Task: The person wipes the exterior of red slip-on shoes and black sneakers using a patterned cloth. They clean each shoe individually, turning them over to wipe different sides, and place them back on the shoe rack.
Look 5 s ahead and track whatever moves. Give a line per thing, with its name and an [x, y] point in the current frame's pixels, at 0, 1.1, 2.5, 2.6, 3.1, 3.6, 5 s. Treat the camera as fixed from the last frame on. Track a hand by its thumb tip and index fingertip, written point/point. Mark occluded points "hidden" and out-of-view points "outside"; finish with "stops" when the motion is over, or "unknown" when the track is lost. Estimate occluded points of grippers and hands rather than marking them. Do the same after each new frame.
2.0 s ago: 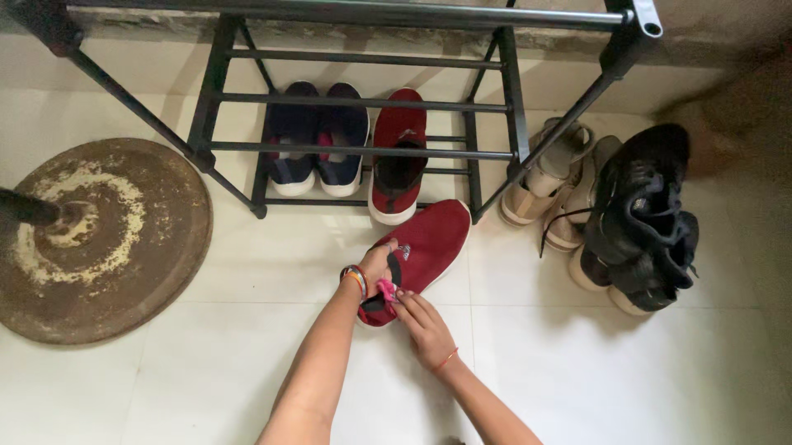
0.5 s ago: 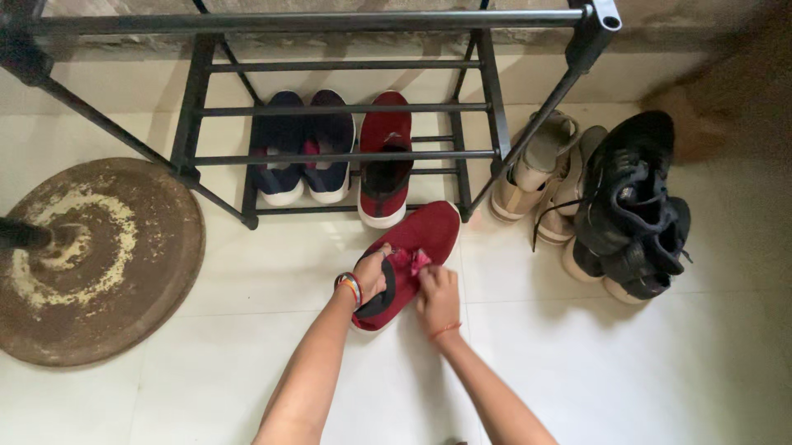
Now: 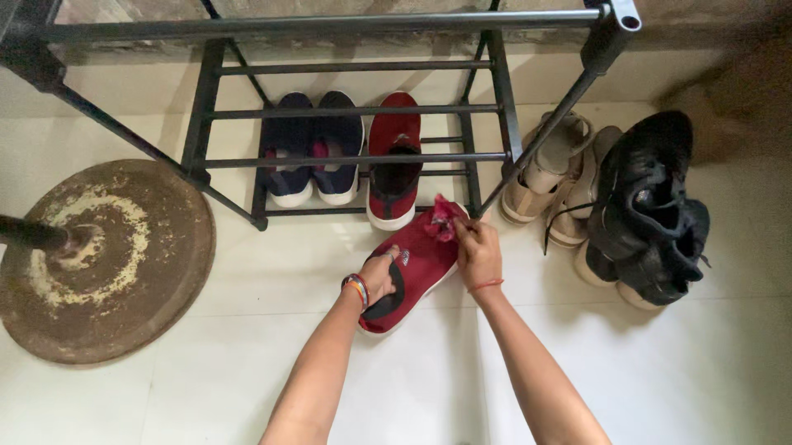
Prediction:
red slip-on shoe: [412, 266] [404, 263] [402, 263] [403, 261] [395, 272] stops
pink patterned cloth: [442, 219] [444, 223] [387, 296] [362, 317] [421, 239] [407, 275] [441, 232]
left hand: [394, 247]/[393, 254] [390, 241]/[383, 248] [384, 246]/[386, 252] [382, 247]/[384, 253] [382, 250]/[380, 254] [376, 246]/[370, 257] [403, 269]/[391, 295]
right hand: [462, 240]/[454, 220] [454, 255]/[450, 230] [394, 326]/[386, 316] [378, 344]/[364, 333] [449, 258]/[434, 244] [407, 303]/[399, 295] [461, 252]/[453, 234]

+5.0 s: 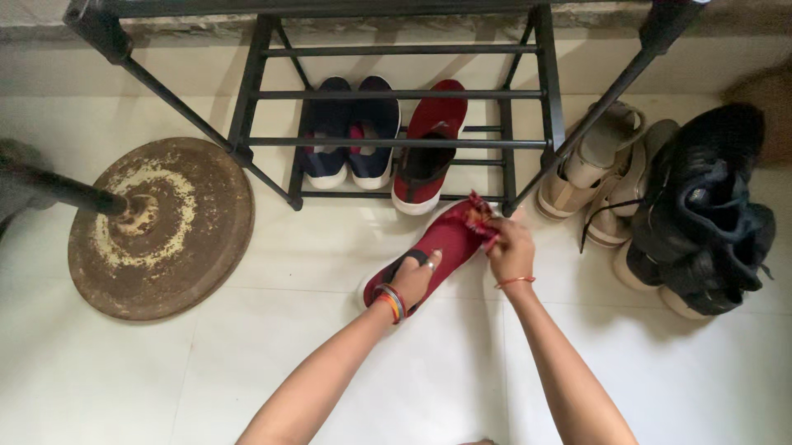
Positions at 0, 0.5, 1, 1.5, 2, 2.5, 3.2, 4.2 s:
red slip-on shoe: [428, 253] [427, 233] [414, 251] [422, 247] [419, 254] [427, 248] [430, 242] [421, 252]
pink patterned cloth: [478, 219] [370, 245] [425, 225] [322, 258] [403, 245] [504, 224] [363, 241] [496, 220]
left hand: [436, 253]/[423, 279] [428, 279]/[423, 260] [430, 276]/[431, 250] [412, 267]/[413, 244] [432, 270]/[428, 253] [431, 269]/[428, 261] [415, 266]/[413, 240] [431, 263]/[423, 248]
right hand: [497, 241]/[490, 221] [395, 265]/[376, 246] [453, 249]/[435, 228] [351, 266]/[331, 260] [436, 254]/[418, 245] [509, 253]/[506, 233] [379, 266]/[354, 258] [514, 250]/[503, 226]

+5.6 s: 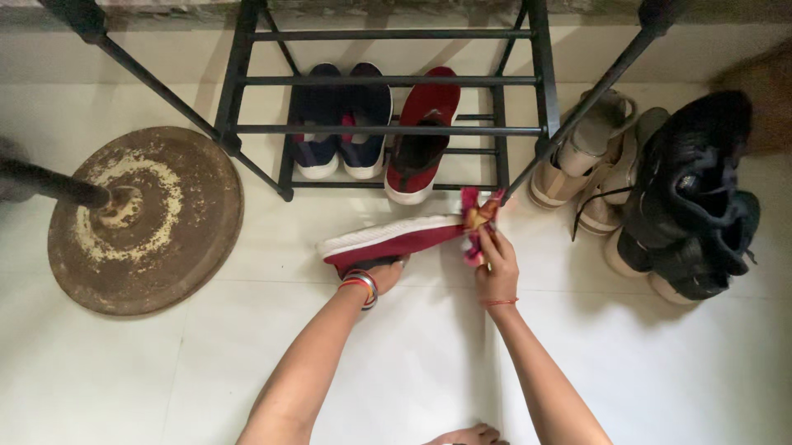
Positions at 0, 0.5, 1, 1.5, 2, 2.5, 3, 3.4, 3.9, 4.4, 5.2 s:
red slip-on shoe: [400, 242] [400, 245] [438, 238] [438, 240] [436, 241] [457, 220] [479, 152] [484, 148] [471, 131] [479, 123] [489, 116]
pink patterned cloth: [478, 221] [460, 213] [451, 287] [504, 260] stops
left hand: [407, 256]/[400, 238] [411, 250]/[392, 278] [424, 226]/[445, 224] [440, 248]/[424, 261] [402, 257]/[406, 227] [425, 246]/[428, 216] [450, 168]/[444, 167] [459, 155]/[456, 144] [451, 145]/[445, 116] [464, 155]/[460, 122] [574, 217]/[590, 172]
right hand: [484, 257]/[483, 229] [441, 247]/[448, 217] [470, 303]/[456, 290] [444, 278]/[474, 250] [439, 278]/[461, 246] [472, 256]/[486, 223] [495, 172]/[507, 140] [502, 154]/[511, 131] [495, 128]/[500, 105] [474, 142]/[472, 113] [606, 225]/[614, 174]

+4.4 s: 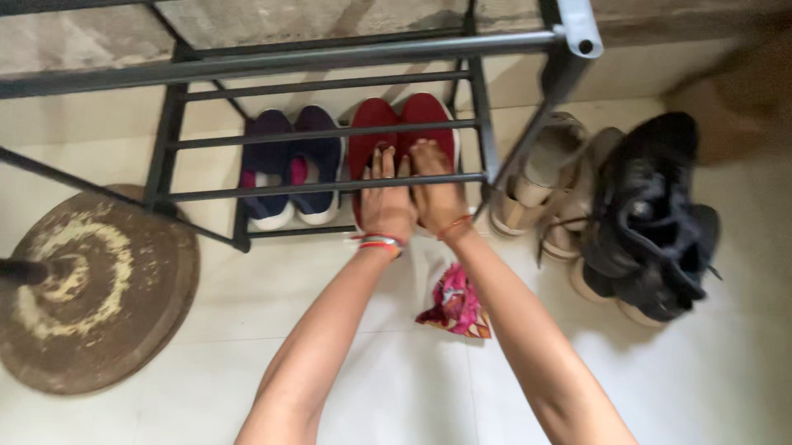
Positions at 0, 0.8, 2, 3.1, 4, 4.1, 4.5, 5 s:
pink patterned cloth: [454, 304] [454, 304] [454, 304] [454, 304] [454, 304] [454, 304] [454, 304] [448, 276]
black sneaker with gold stripes: [646, 192] [646, 192] [638, 187] [492, 282] [406, 226] [405, 225] [406, 228] [409, 219]
left hand: [409, 189]/[403, 156] [522, 249]/[533, 205] [617, 247]/[611, 246] [450, 380]/[449, 383] [380, 311]/[379, 311] [380, 309]/[381, 308] [400, 286]/[402, 282] [403, 255]/[408, 247]
right hand: [416, 177]/[411, 148] [548, 265]/[548, 217] [642, 258]/[639, 254] [481, 370]/[485, 372] [403, 313]/[403, 312] [401, 314]/[401, 310] [404, 326]/[396, 300] [438, 313]/[431, 276]

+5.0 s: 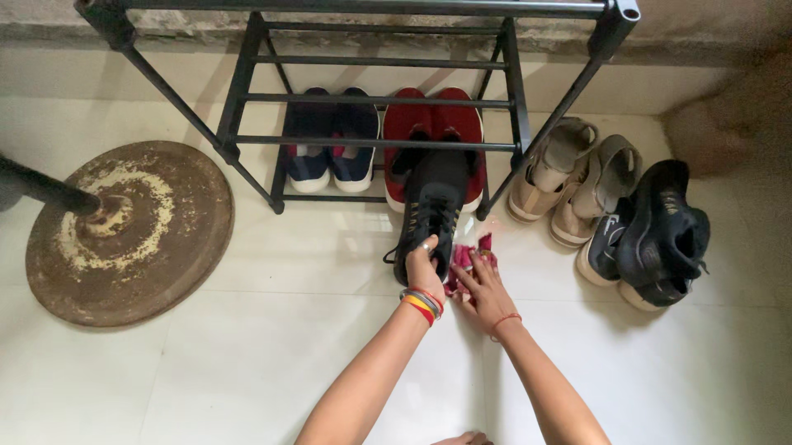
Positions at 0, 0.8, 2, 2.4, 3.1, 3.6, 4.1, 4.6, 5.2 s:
pink patterned cloth: [470, 262] [443, 171] [402, 229] [443, 169] [424, 221] [454, 174] [448, 193] [421, 242] [457, 147]
black sneaker with gold stripes: [432, 213] [425, 223] [441, 208] [423, 219] [424, 205] [417, 222] stops
left hand: [432, 238]/[434, 233] [445, 239]/[443, 231] [454, 251]/[449, 241] [428, 233]/[435, 235] [390, 228]/[413, 218] [381, 226]/[410, 220] [377, 222]/[406, 220] stops
right hand: [460, 297]/[455, 261] [436, 196]/[454, 151] [402, 265]/[399, 262] [444, 198]/[425, 171] [425, 265]/[412, 230] [453, 210]/[451, 171] [446, 217]/[458, 183] [413, 278]/[419, 239] [454, 172]/[456, 144]

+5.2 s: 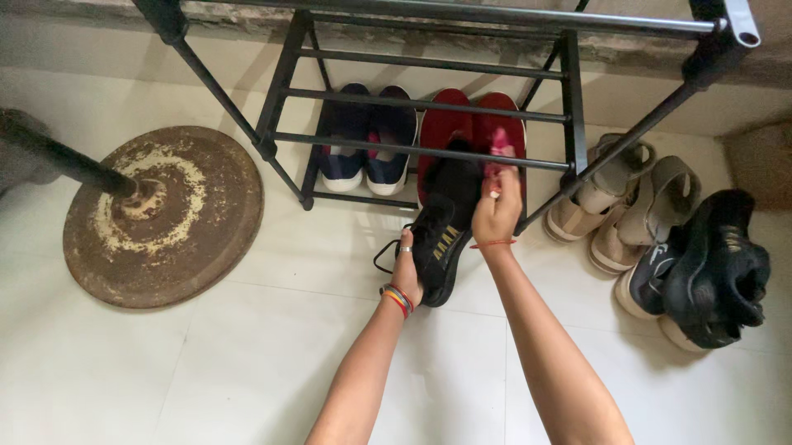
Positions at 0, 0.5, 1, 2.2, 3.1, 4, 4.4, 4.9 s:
pink patterned cloth: [500, 155] [466, 230] [455, 275] [436, 253] [464, 192] [501, 214] [492, 200] [488, 200]
left hand: [405, 227]/[432, 227] [402, 229]/[432, 228] [401, 229]/[430, 228] [398, 229]/[439, 229] [409, 233]/[431, 230] [431, 251]/[434, 232] [443, 261]/[438, 234] [454, 269]/[443, 243]
right hand: [496, 182]/[502, 153] [454, 261]/[467, 226] [440, 315]/[442, 283] [437, 289]/[421, 269] [479, 215]/[469, 190] [501, 250]/[503, 211] [487, 238]/[492, 198] [503, 205]/[495, 169]

